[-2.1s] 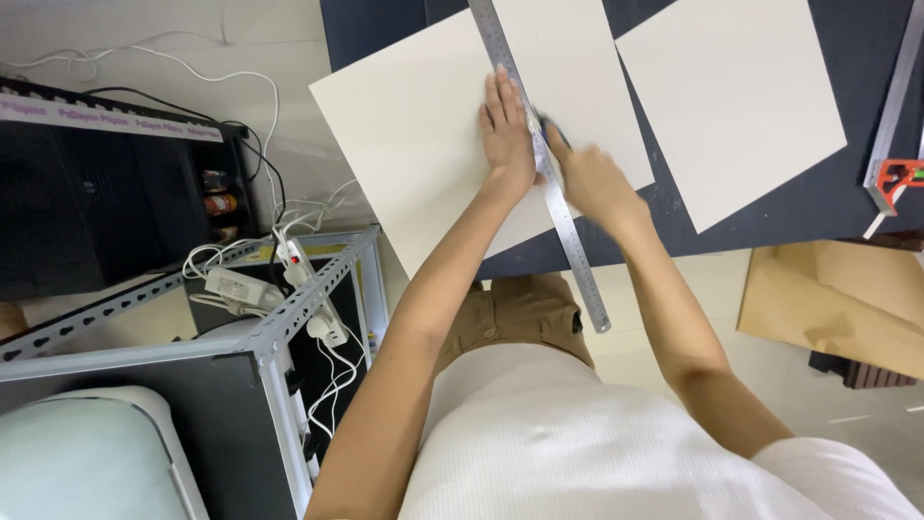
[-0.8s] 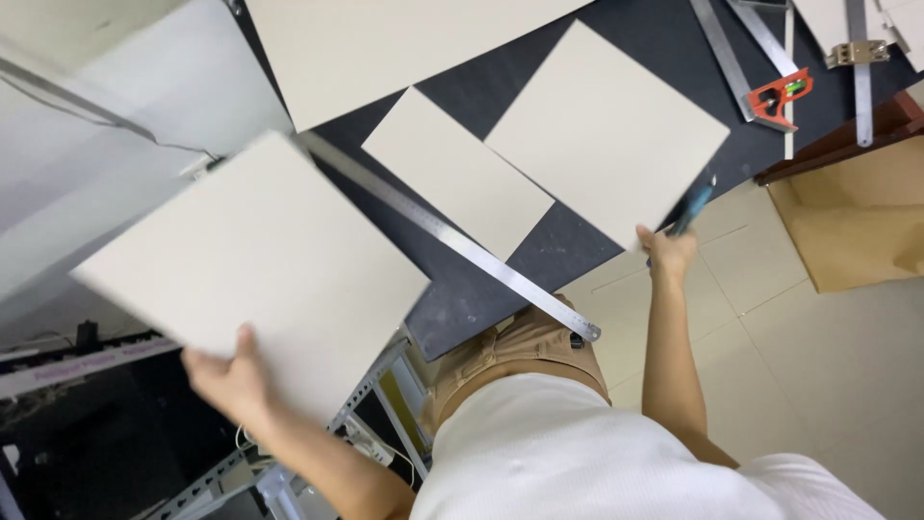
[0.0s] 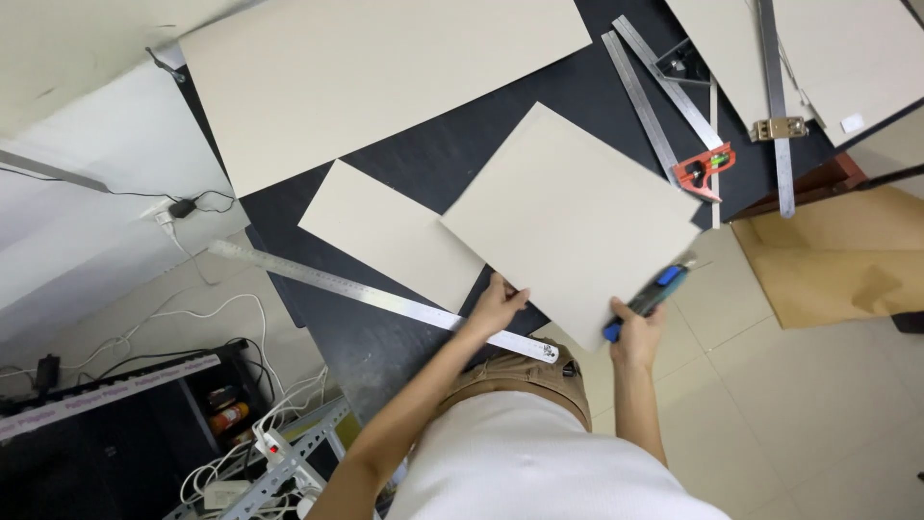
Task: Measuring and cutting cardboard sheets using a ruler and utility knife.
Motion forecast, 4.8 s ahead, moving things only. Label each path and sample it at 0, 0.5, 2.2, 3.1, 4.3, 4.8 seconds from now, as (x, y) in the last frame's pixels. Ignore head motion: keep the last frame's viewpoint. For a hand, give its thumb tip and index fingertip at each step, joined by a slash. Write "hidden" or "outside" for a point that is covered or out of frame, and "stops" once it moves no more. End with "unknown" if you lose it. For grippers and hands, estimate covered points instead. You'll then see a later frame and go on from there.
long steel ruler: (383, 299) (383, 299) (383, 299) (371, 301) (421, 183) (420, 242)
blue and black utility knife: (650, 296) (760, 112) hidden (432, 295) (521, 218) (502, 242)
square cardboard sheet: (570, 220) (662, 64) outside outside outside hidden
square cardboard sheet: (566, 217) (665, 59) hidden hidden hidden hidden
narrow cardboard strip: (393, 234) (403, 236) hidden (662, 79) (662, 79) hidden
large cardboard sheet: (383, 72) (383, 72) (380, 66) (364, 57) (387, 228) (394, 242)
left hand: (526, 286)/(508, 283) (344, 216)/(265, 234) (292, 168)/(252, 178) (265, 165)/(221, 176) (354, 407)/(323, 411) (447, 271)/(385, 238)
right hand: (616, 293)/(644, 288) (724, 122)/(743, 102) unknown

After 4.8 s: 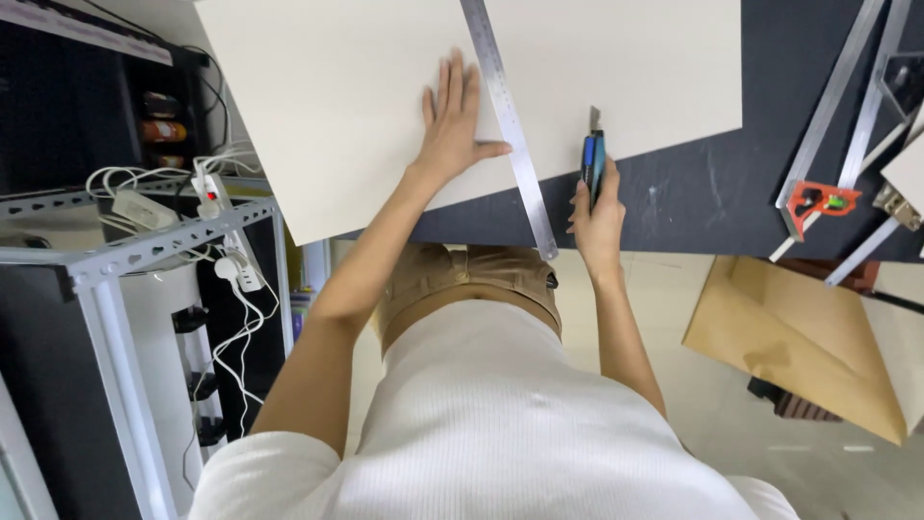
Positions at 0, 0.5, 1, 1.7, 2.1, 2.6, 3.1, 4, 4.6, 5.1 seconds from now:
long steel ruler: (501, 98) (512, 111) (530, 105) (528, 90) (527, 90) (528, 89) (528, 89) (533, 75) (533, 88) (528, 76)
blue and black utility knife: (592, 163) (569, 184) (565, 178) (565, 176) (564, 175) (564, 175) (564, 176) outside (565, 187) outside
left hand: (509, 151)/(469, 66) (526, 151)/(487, 47) (543, 146)/(516, 40) (542, 145)/(527, 35) (542, 146)/(527, 35) (541, 148)/(527, 35) (541, 148)/(527, 37) (542, 147)/(529, 36) (538, 145)/(521, 32) (535, 148)/(522, 34)
right hand: (581, 186)/(601, 158) (572, 213)/(577, 174) (583, 222)/(574, 169) (581, 228)/(568, 170) (580, 228)/(569, 169) (579, 227)/(568, 170) (578, 230)/(567, 171) outside (581, 220)/(561, 161) outside

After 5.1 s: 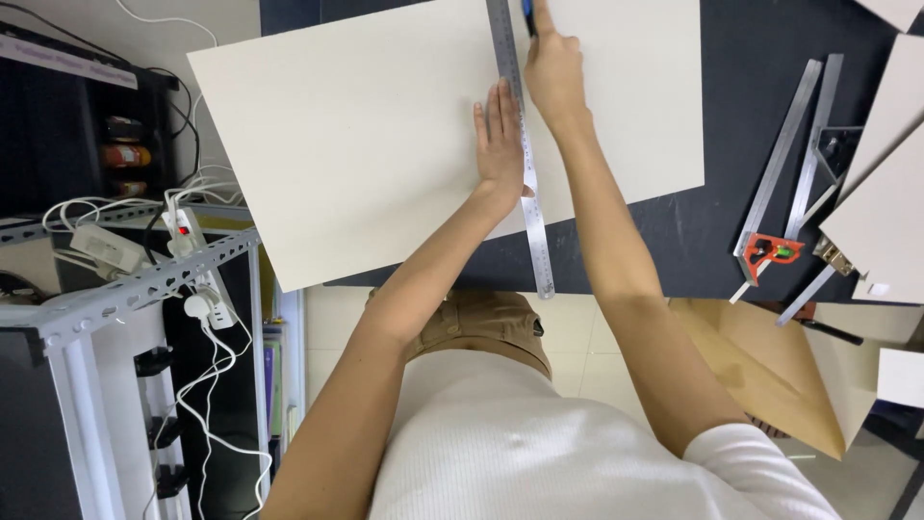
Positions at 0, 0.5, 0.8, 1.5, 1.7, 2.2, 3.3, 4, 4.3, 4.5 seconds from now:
long steel ruler: (520, 130) (523, 142) (522, 137) (522, 134) (524, 140) (520, 135) (494, 141) (405, 177) stops
blue and black utility knife: (530, 17) (542, 165) (575, 219) (545, 150) (537, 129) (571, 192) (569, 231) (461, 254) stops
large cardboard sheet: (462, 127) (458, 133) (455, 133) (457, 127) (459, 134) (459, 129) (377, 138) (384, 174) stops
left hand: (526, 197)/(517, 96) (525, 192)/(515, 95) (525, 198)/(513, 96) (525, 190)/(515, 87) (521, 191)/(513, 89) (524, 195)/(512, 90) (500, 198)/(484, 95) (412, 203)/(380, 109) stops
right hand: (545, 42)/outside (562, 203)/(544, 150) (583, 228)/(563, 189) (542, 60)/(526, 48) (556, 167)/(534, 116) (587, 219)/(563, 184) (578, 247)/(561, 212) (469, 290)/(468, 257) (485, 303)/(472, 256) (488, 308)/(471, 254)

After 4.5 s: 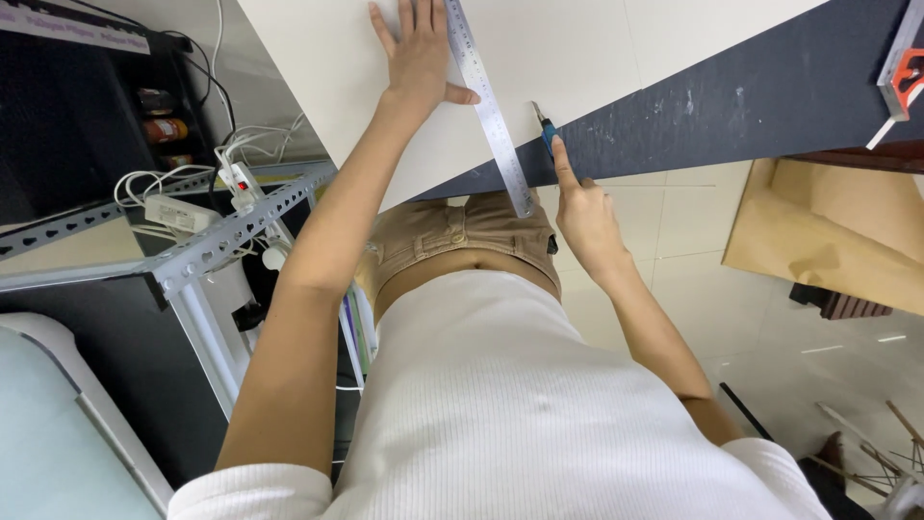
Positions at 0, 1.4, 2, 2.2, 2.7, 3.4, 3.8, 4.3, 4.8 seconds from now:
long steel ruler: (474, 69) (499, 34) (498, 36) (496, 36) (494, 27) (497, 35) (495, 33) (498, 35) (489, 27)
blue and black utility knife: (552, 139) (556, 139) (555, 138) (554, 130) outside (561, 156) outside (547, 172) outside
large cardboard sheet: (450, 72) (447, 34) (444, 35) (440, 39) (432, 37) (433, 53) (429, 43) (431, 49) (424, 38)
left hand: (480, 104)/outside (512, 96)/outside (508, 95)/outside (502, 96)/outside (497, 92)/outside (500, 94)/outside (482, 68)/outside (502, 96)/outside (481, 75)/outside
right hand: (585, 199)/(560, 141) (583, 202)/(557, 135) (581, 199)/(555, 134) (586, 172)/(555, 122) outside (576, 159)/(553, 124) outside (573, 197)/(552, 155) outside

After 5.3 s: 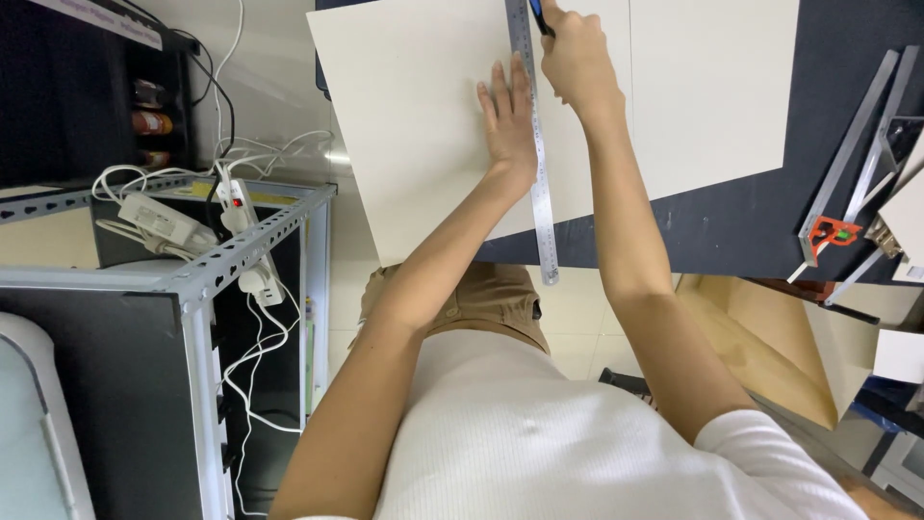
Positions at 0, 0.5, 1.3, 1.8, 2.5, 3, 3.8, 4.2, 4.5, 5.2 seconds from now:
long steel ruler: (534, 124) (539, 132) (535, 118) (535, 117) (511, 24) (734, 91) (747, 137) stops
blue and black utility knife: (541, 17) (563, 192) (538, 9) (575, 234) (571, 197) (785, 240) (846, 175) (804, 183) (836, 198) (819, 206)
large cardboard sheet: (476, 118) (482, 127) (471, 114) (441, 120) (450, 110) (612, 68) (746, 63) (746, 63) (746, 63) (719, 96)
square cardboard sheet: (712, 87) (712, 87) (712, 87) (712, 87) (712, 87) (712, 87) (712, 87) (712, 87) (712, 87) (769, 105)
narrow cardboard strip: hidden hidden hidden (595, 94) (595, 94) (595, 94) (603, 119) (748, 22) (792, 54) outside
left hand: (511, 136)/(527, 73) (514, 126)/(528, 66) (516, 143)/(527, 66) (534, 180)/(532, 70) (388, 138)/(374, 126) (553, 96)/(538, 80) (613, 95)/(570, 84) (705, 48)/(678, 19) (861, 80)/(840, 69) (728, 33)/outside
right hand: (562, 42)/outside (578, 224)/(565, 182) (555, 38)/outside (594, 254)/(576, 215) (569, 247)/(587, 229) (754, 274)/(786, 253) (814, 206)/(838, 192) (797, 206)/(806, 188) (822, 187)/(840, 185) (805, 209)/(817, 204)

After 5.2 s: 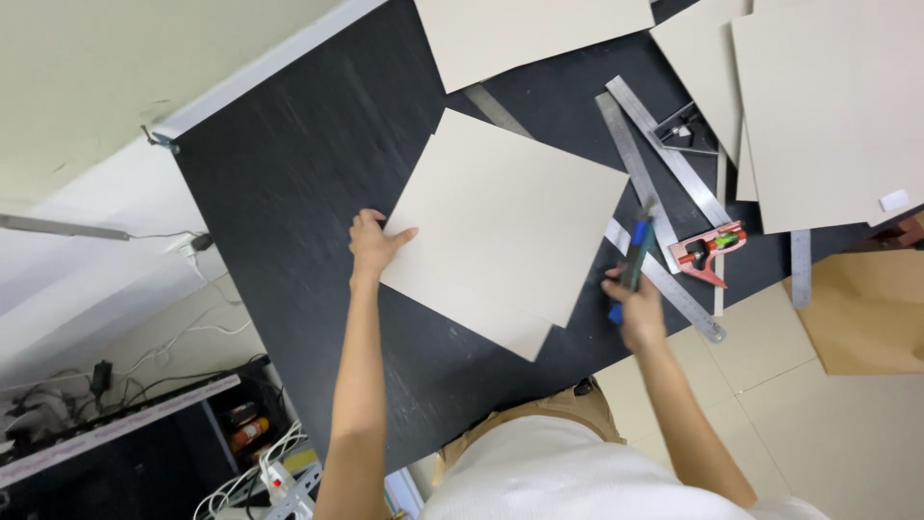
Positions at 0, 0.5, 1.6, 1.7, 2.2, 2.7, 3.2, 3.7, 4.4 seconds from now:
blue and black utility knife: (632, 263) (622, 243) (645, 244) stops
large cardboard sheet: (498, 228) (467, 274) (428, 253) (422, 230) (513, 20) outside outside (543, 1) (522, 172)
square cardboard sheet: (491, 243) (469, 277) (427, 255) (421, 233) (513, 32) outside hidden hidden hidden
stack of cardboard sheets: (531, 35) (531, 35) (531, 35) (531, 35) (531, 35) (531, 35) (531, 35) outside (483, 154)
left hand: (415, 232)/(381, 220) (390, 292)/(385, 288) (381, 290)/(355, 275) (380, 279)/(349, 262) (410, 222)/(395, 205) (413, 219)/(400, 201) (405, 132)/(396, 112) (443, 44)/(439, 37) (403, 178)/(386, 154)
right hand: (609, 281)/(619, 269) (606, 270)/(621, 259) (523, 231)/(530, 199) (513, 219)/(524, 195) (592, 18)/outside outside outside outside (549, 211)/(587, 175)

